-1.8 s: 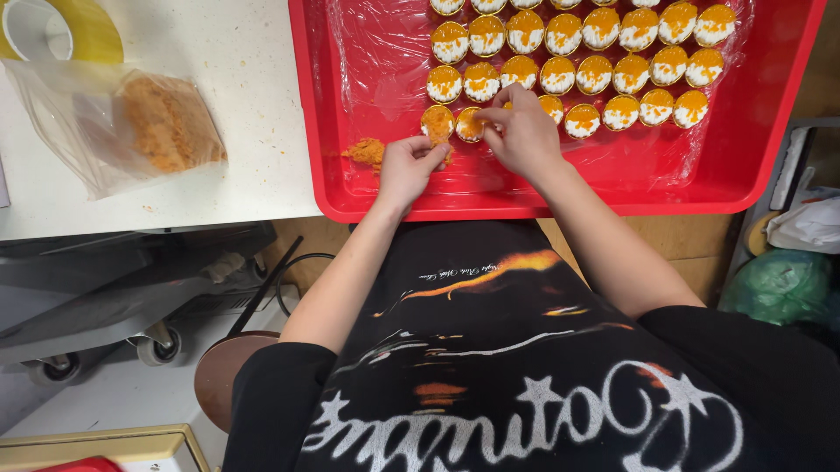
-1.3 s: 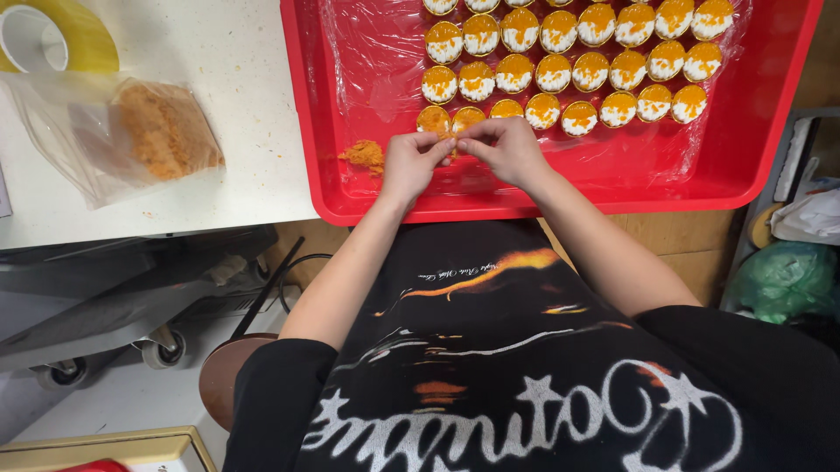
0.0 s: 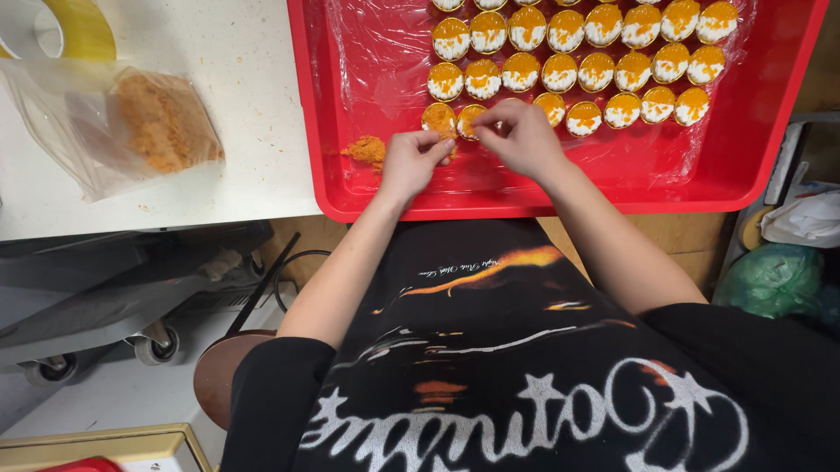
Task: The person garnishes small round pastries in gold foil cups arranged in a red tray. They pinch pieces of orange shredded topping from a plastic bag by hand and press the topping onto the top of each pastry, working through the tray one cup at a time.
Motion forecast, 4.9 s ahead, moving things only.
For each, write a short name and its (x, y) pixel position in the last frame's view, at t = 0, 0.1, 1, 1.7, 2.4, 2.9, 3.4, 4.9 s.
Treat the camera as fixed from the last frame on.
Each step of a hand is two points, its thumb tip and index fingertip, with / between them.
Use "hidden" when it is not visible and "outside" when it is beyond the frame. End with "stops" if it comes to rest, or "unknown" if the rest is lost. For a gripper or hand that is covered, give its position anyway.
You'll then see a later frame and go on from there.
small clump of orange shredded topping: (448, 151) (453, 142) (458, 152) (440, 143) (447, 151) (445, 186) (424, 176) (448, 162)
left hand: (451, 143)/(450, 148) (455, 144)/(457, 146) (458, 144)/(462, 140) (436, 135)/(437, 130) (446, 143)/(448, 137) (447, 176)/(451, 176) (424, 174)/(428, 173) (449, 155)/(451, 154)
right hand: (477, 131)/(478, 124) (469, 142)/(469, 133) (477, 140)/(482, 135) (486, 137)/(490, 135) (497, 126)/(503, 127) (458, 172)/(455, 165) (483, 145)/(500, 111) (518, 120)/(522, 121)

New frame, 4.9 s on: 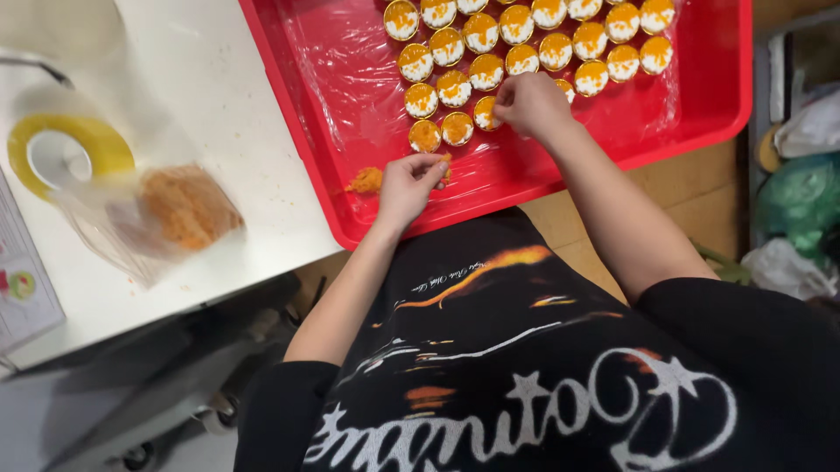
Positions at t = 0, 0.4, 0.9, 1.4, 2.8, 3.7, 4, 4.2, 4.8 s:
small clump of orange shredded topping: (445, 170) (460, 159) (481, 138) (474, 139) (487, 129) (480, 125) (481, 131) (478, 128) (486, 125)
left hand: (444, 165)/(445, 163) (458, 153)/(458, 150) (477, 135)/(477, 134) (475, 132)/(473, 134) (478, 127)/(482, 137) (469, 122)/(476, 132) (474, 124)/(480, 131) (468, 122)/(473, 129) (487, 131)/(482, 138)
right hand: (499, 114)/(503, 113) (501, 114)/(498, 110) (489, 126)/(487, 130) (493, 119)/(494, 125) (496, 120)/(495, 117) (489, 120)/(487, 117) (486, 126)/(487, 130) (490, 122)/(490, 127) (489, 112)/(487, 116)

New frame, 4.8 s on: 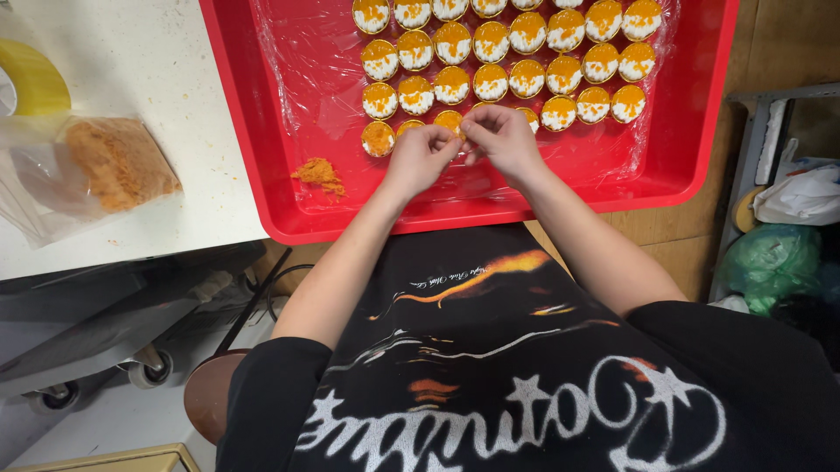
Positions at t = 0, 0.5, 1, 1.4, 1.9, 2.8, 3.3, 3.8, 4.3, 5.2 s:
pile of orange shredded topping: (316, 174) (316, 174) (316, 174) (316, 174) (316, 174) (316, 174) (316, 174) (316, 174) (340, 157) (356, 170)
small clump of orange shredded topping: (461, 135) (459, 135) (457, 138) (452, 132) (447, 125) (450, 124) hidden hidden hidden hidden
left hand: (460, 141)/(455, 147) (458, 142)/(451, 147) (455, 139)/(455, 148) (447, 139)/(445, 144) (442, 130)/(437, 126) (439, 131)/(440, 121) (400, 147)/(404, 135) (290, 150)/(288, 135) (309, 170)/(312, 159) (369, 162)/(361, 164)
right hand: (464, 123)/(463, 125) (465, 123)/(463, 125) (462, 140)/(463, 140) (470, 139)/(470, 142) (455, 127)/(455, 118) (465, 128)/(460, 121) (480, 132)/(464, 122) (418, 153)/(413, 143) (381, 151)/(383, 145) (382, 162)/(384, 157)

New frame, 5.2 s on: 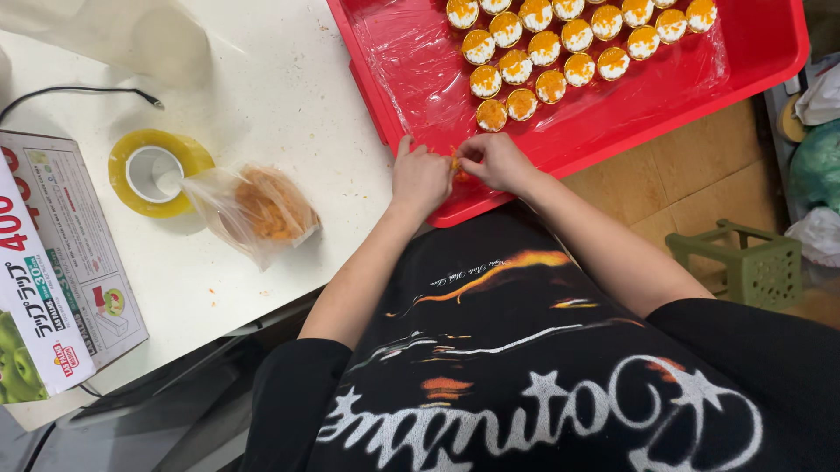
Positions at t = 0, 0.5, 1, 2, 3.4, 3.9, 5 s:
pile of orange shredded topping: (455, 165) (466, 162) (457, 165) (431, 171) stops
left hand: (450, 167)/(441, 173) (467, 173)/(457, 147) (463, 172)/(463, 150) (522, 125)/(520, 131) (514, 130)/(516, 120) (516, 125)/(518, 114) (527, 105)/(521, 110)
right hand: (461, 163)/(460, 159) (478, 157)/(476, 156) (487, 152)/(485, 154) (540, 121)/(533, 123) (539, 100)/(537, 99) (554, 94)/(552, 95) (540, 103)/(538, 100)

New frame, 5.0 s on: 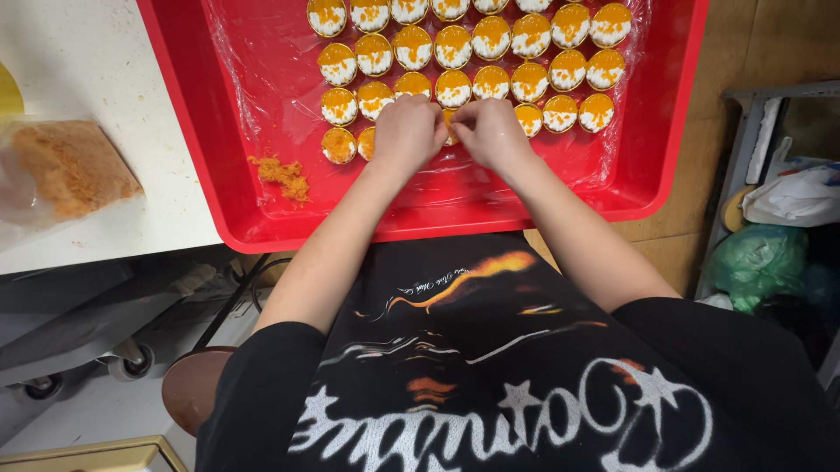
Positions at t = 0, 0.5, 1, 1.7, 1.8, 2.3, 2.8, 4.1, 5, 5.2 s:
pile of orange shredded topping: (281, 176) (281, 176) (312, 171) (326, 172) (329, 175) (291, 184) stops
left hand: (440, 125)/(433, 127) (429, 121)/(433, 111) (308, 170)/(304, 144) (348, 170)/(345, 155) (347, 172)/(345, 157) (381, 173)/(384, 166) (398, 161)/(403, 161) (415, 183)/(412, 183) (418, 137)/(412, 134) (411, 135)/(411, 129)
right hand: (455, 127)/(457, 122) (470, 127)/(468, 118) (480, 126)/(481, 118) (358, 159)/(363, 154) (372, 161)/(377, 157) (392, 173)/(393, 174) (418, 165)/(416, 166) (426, 187)/(424, 187) (437, 140)/(443, 137) (440, 139)/(441, 132)

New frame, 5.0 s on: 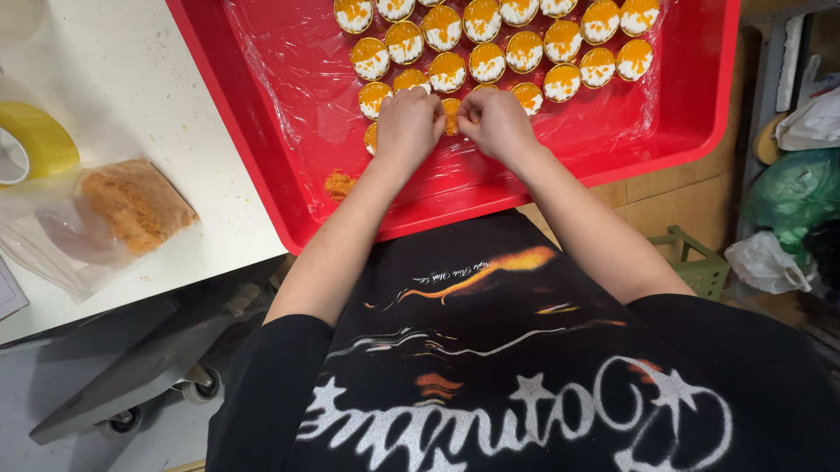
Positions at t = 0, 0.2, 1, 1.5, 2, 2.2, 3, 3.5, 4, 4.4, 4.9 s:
left hand: (442, 120)/(435, 119) (436, 120)/(434, 114) (446, 131)/(454, 109) (450, 138)/(459, 117) (437, 133)/(445, 111) (440, 139)/(449, 116) (344, 131)/(338, 107) (348, 153)/(347, 137) (420, 166)/(429, 161) (451, 147)/(455, 148) (482, 124)/(479, 127)
right hand: (462, 120)/(467, 116) (466, 119)/(465, 111) (473, 121)/(466, 109) (483, 105)/(485, 99) (471, 132)/(465, 117) (475, 127)/(469, 114) (424, 162)/(419, 149) (413, 163)/(419, 164) (429, 160)/(431, 161) (461, 141)/(459, 139) (502, 119)/(496, 115)

